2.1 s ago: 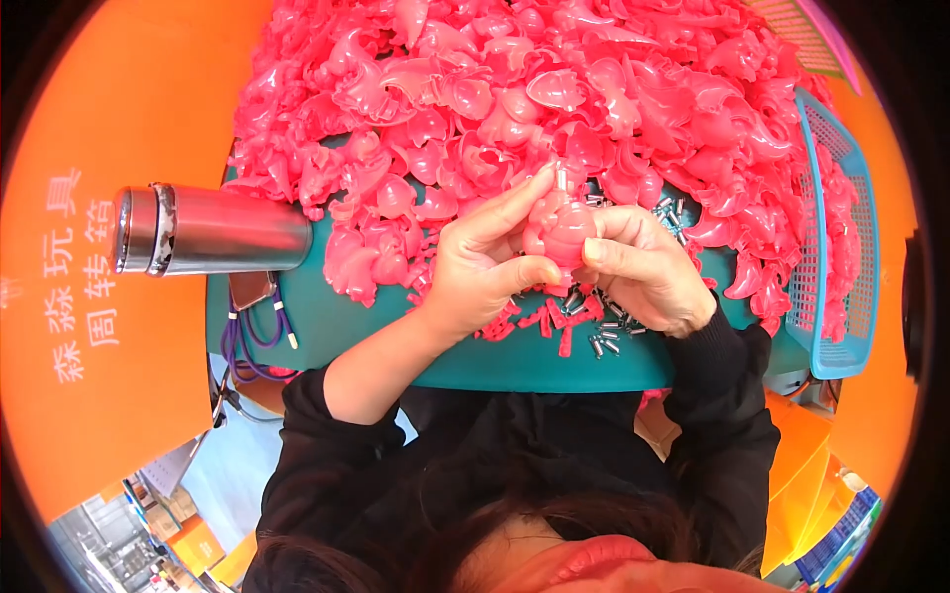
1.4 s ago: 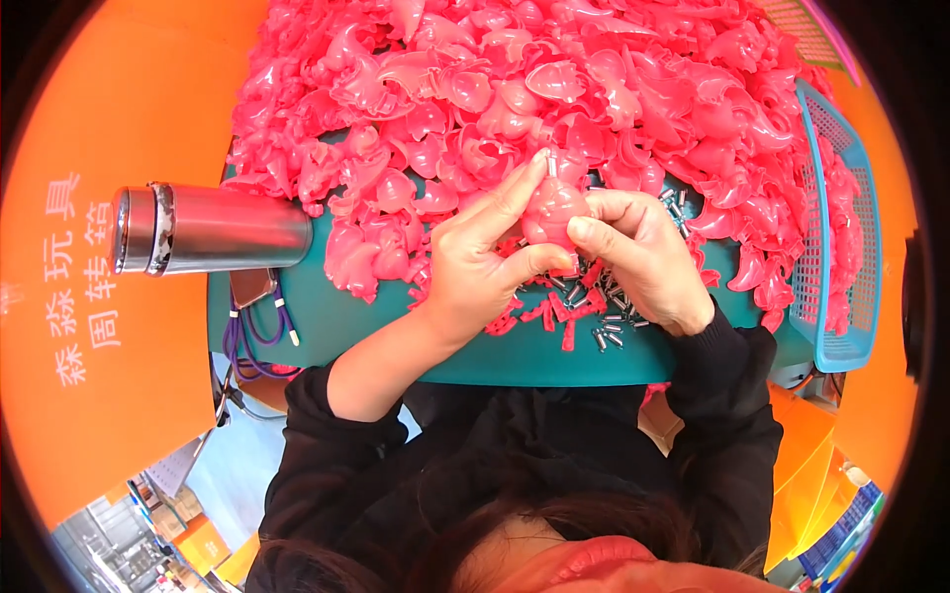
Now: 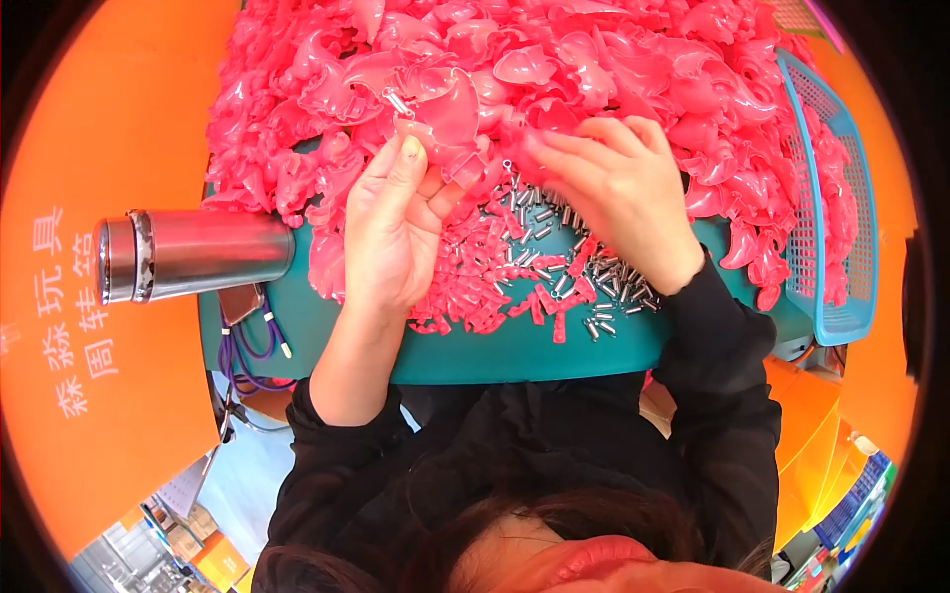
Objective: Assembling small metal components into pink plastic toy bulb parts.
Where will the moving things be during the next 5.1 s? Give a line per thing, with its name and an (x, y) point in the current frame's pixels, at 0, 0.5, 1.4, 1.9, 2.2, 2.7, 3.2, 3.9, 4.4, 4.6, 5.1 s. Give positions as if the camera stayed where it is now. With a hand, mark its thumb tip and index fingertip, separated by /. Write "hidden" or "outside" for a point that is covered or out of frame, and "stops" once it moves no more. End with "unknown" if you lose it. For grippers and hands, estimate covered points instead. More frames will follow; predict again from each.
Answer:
pink toy shell with metal tip: (444, 126) (512, 161) (499, 185) (502, 182) (501, 181) (507, 183) (507, 183) (514, 194) (519, 194) (507, 182) (510, 178)
pink plastic shell half: (546, 148) (589, 123) (548, 181) (569, 169) (563, 170) (560, 168) (556, 164) (553, 177) (547, 189) (535, 186) (538, 181)
left hand: (408, 140)/(430, 121) (460, 164)/(493, 157) (471, 219)/(501, 160) (510, 232)/(477, 151) (518, 224)/(478, 143) (525, 223)/(488, 140) (527, 226)/(489, 142) (530, 233)/(497, 156) (532, 232)/(498, 160) (510, 209)/(497, 159) (497, 190)/(512, 166)
right hand: (559, 186)/(538, 147) (635, 125)/(611, 103) (569, 206)/(532, 171) (583, 198)/(580, 128) (583, 194)/(574, 131) (574, 192)/(566, 130) (569, 198)/(561, 135) (559, 213)/(554, 151) (553, 207)/(539, 149) (555, 203)/(532, 138) (546, 214)/(532, 145)

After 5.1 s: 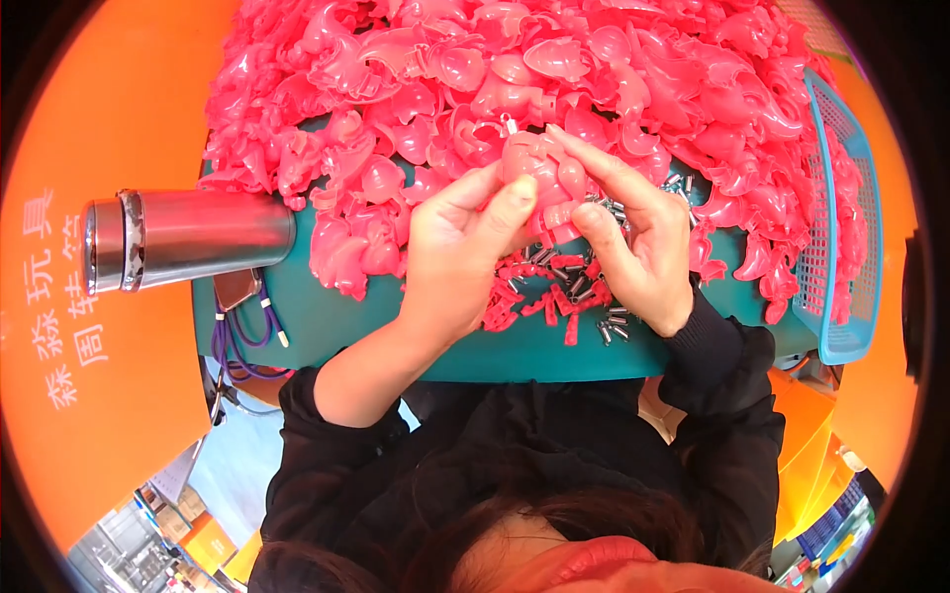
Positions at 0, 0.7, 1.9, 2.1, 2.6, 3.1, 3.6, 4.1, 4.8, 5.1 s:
pink toy shell with metal tip: (534, 172) (527, 180) (541, 197) (538, 161) (545, 174) (536, 179) (528, 177) (542, 188) (549, 202) (560, 205)
pink plastic shell half: (564, 178) (557, 187) (560, 174) (561, 146) (571, 172) (561, 180) (553, 176) (557, 168) (560, 182) (568, 184)
left hand: (522, 185)/(536, 159) (539, 210)/(503, 137) (562, 243)/(540, 120) (537, 185)/(517, 113) (544, 199)/(533, 126) (528, 197)/(506, 123) (545, 216)/(504, 125) (553, 259)/(536, 128) (561, 263)/(538, 142) (558, 263)/(558, 153)
right hand: (570, 213)/(560, 139) (565, 211)/(556, 159) (594, 224)/(571, 143) (582, 207)/(587, 124) (590, 198)/(581, 156) (571, 210)/(566, 173) (539, 253)/(560, 164) (584, 235)/(581, 152) (570, 250)/(603, 179) (579, 259)/(602, 183)

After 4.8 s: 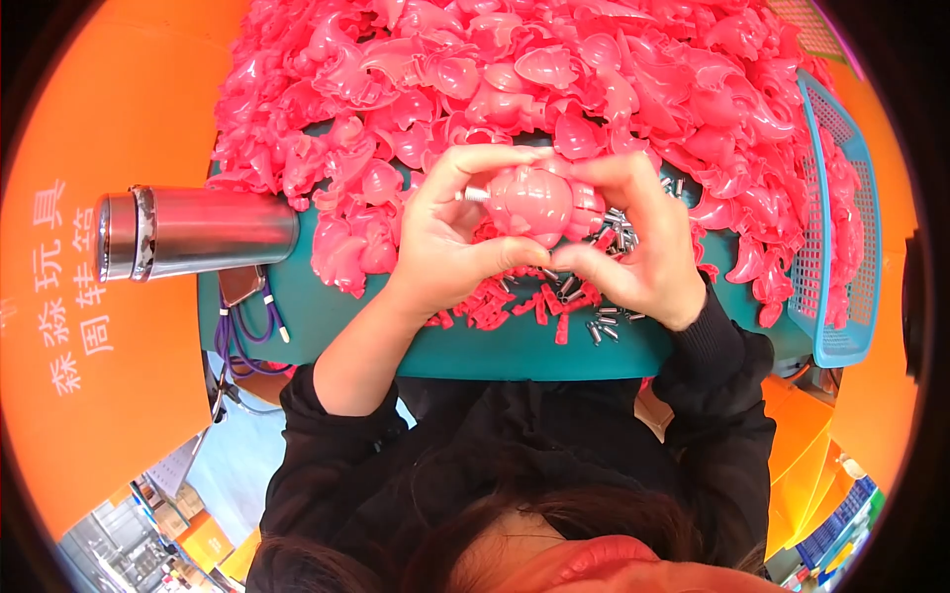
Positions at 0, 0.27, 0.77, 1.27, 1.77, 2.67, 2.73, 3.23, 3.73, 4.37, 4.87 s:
pink toy shell with metal tip: (534, 203) (547, 207) (560, 216) (566, 242) (576, 218) (843, 179) (844, 180) hidden hidden hidden hidden
pink plastic shell half: (545, 184) (554, 187) (566, 198) (572, 226) (584, 206) (842, 175) (844, 175) hidden hidden hidden hidden
pink plastic shell half: hidden hidden hidden hidden hidden (382, 226) (374, 220) (339, 255) (368, 231) (450, 129) (530, 206)
small metal pin: hidden hidden hidden hidden hidden hidden hidden hidden hidden (554, 260) (572, 193)
left hand: (546, 262)/(523, 146) (545, 263)/(545, 157) (533, 250)/(543, 173) (528, 248)/(531, 210) (557, 264)/(513, 220) (402, 220)/(385, 210) (402, 216)/(380, 205) (365, 250)/(358, 218) (372, 260)/(366, 191) (393, 134)/(436, 92) (497, 190)/(546, 160)
right hand: (555, 250)/(588, 181) (566, 259)/(587, 185) (576, 266)/(592, 173) (554, 282)/(563, 201) (574, 247)/(562, 188) (837, 184)/(862, 172) (841, 183)/(866, 172) (577, 196)/(567, 170) (591, 225)/(593, 213) (573, 254)/(577, 240) (595, 198)/(589, 187)

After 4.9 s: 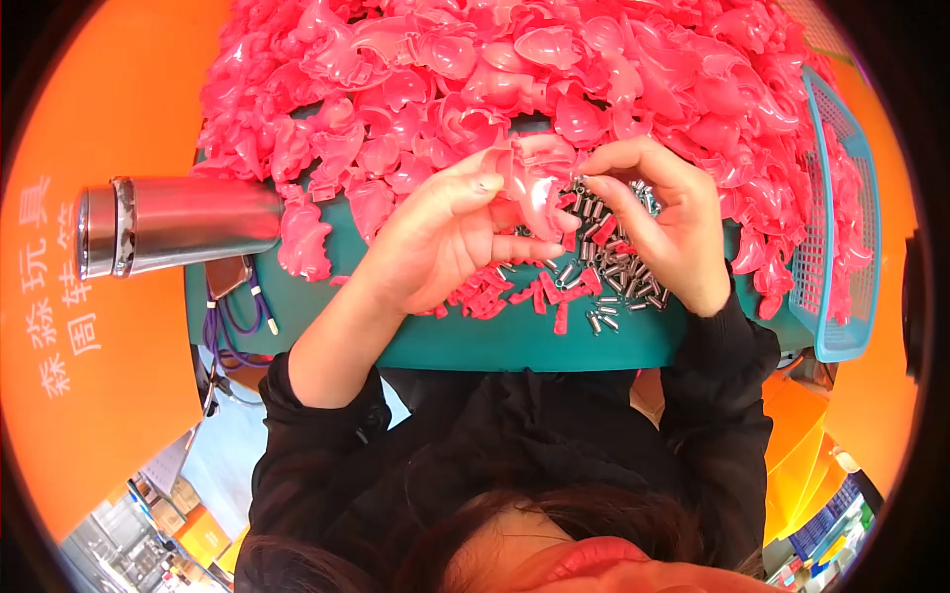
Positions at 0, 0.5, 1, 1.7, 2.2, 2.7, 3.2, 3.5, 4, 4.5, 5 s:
pink plastic shell half: (534, 190) (539, 193) (536, 202) (530, 208) (500, 154) (483, 132) (497, 133) (543, 170) (546, 176) stops
small metal pin: (577, 178) (578, 169) (590, 184) (571, 189) (539, 110) (503, 90) (509, 86) (545, 120) (546, 126) (552, 130) (539, 130)
small pink plastic clip: hidden hidden hidden hidden hidden (544, 232) (559, 202) (565, 151) (562, 152) (561, 152) (550, 153)
left hand: (501, 173)/(551, 144) (507, 181)/(555, 152) (485, 182)/(557, 159) (504, 206)/(554, 169) (462, 171)/(508, 92) (429, 122)/(471, 84) (469, 137)/(478, 92) (536, 194)/(527, 140) (543, 205)/(547, 161) (562, 235)/(531, 147) (551, 225)/(545, 160)
right hand: (602, 184)/(596, 172) (602, 177)/(593, 164) (600, 189)/(601, 181) (592, 198)/(595, 190) (621, 184)/(622, 159) (579, 230)/(563, 209) (591, 214)/(579, 199) (599, 173)/(586, 150) (604, 171)/(588, 147) (591, 186)/(579, 162) (590, 193)/(574, 163)

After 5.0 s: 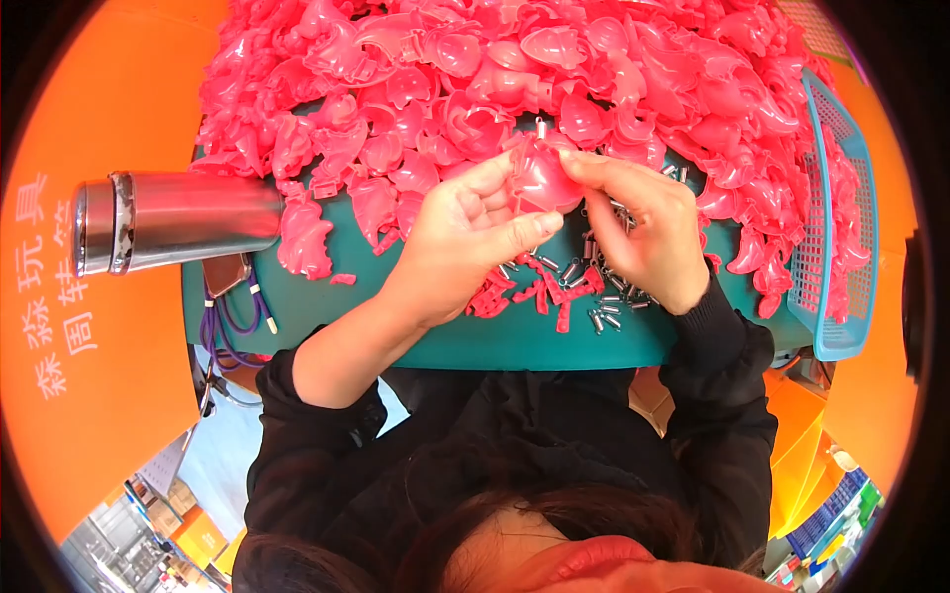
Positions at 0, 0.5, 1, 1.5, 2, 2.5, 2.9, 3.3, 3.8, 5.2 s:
pink plastic shell half: (543, 178) (455, 98) (393, 87) (490, 145) (525, 158) (532, 165) (536, 169) (534, 179) (536, 163) (511, 157)
small metal pin: (542, 129) (439, 53) (359, 42) (488, 94) (520, 105) (528, 115) (532, 119) (531, 126) (526, 115) (488, 143)
rounded pink plastic belly piece: hidden hidden (558, 161) (563, 188) (559, 166) (553, 167) (553, 173) (551, 183) (544, 165) (511, 179)
left hand: (554, 223)/(547, 159) (429, 128)/(451, 72) (376, 97)/(370, 55) (514, 172)/(491, 80) (532, 209)/(508, 99) (533, 214)/(522, 102) (538, 219)/(520, 102) (539, 246)/(525, 118) (529, 193)/(517, 117) (515, 183)/(497, 99)
right hand: (592, 192)/(576, 162) (575, 202)/(569, 171) (587, 158)/(579, 133) (579, 173)/(570, 162) (600, 180)/(588, 164) (584, 182)/(566, 184) (590, 184)/(571, 190) (585, 201)/(565, 215) (567, 194)/(577, 184) (600, 175)/(602, 85)

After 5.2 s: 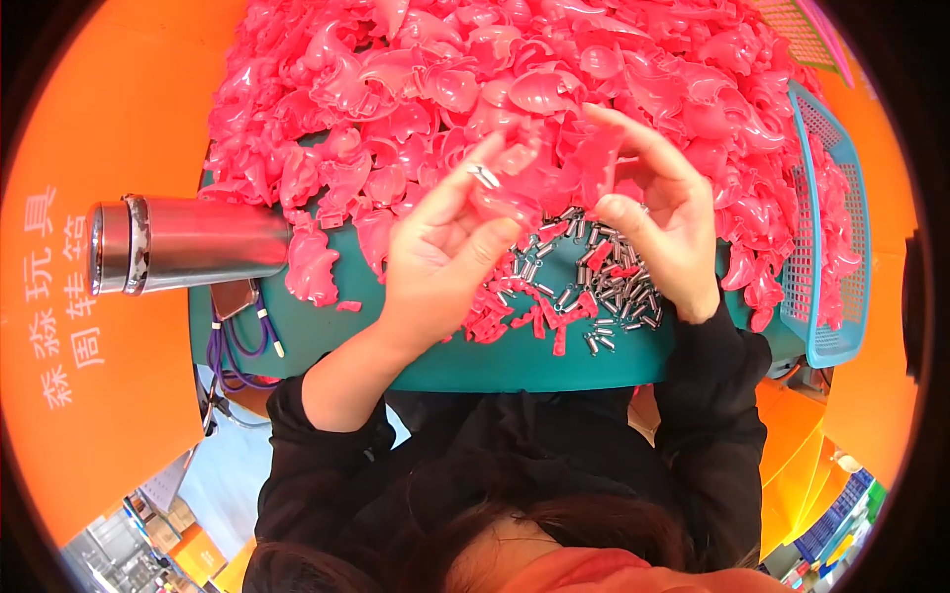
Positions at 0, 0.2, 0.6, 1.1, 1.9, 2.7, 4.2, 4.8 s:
small metal pin: (485, 176) (491, 182) (484, 167) (479, 169) (485, 167) (489, 169) (494, 158) (490, 157)
pink plastic shell half: (597, 168) (558, 179) (546, 185) (556, 181) hidden (552, 180) (537, 198) (534, 202)
left hand: (512, 215)/(493, 133) (525, 233)/(499, 148) (508, 220)/(509, 156) (515, 227)/(475, 136) (518, 228)/(477, 140) (521, 227)/(478, 142) (511, 214)/(494, 162) (499, 202)/(504, 168)
right hand: (591, 205)/(592, 118) (556, 230)/(573, 120) (559, 254)/(551, 138) (563, 213)/(553, 143) unknown

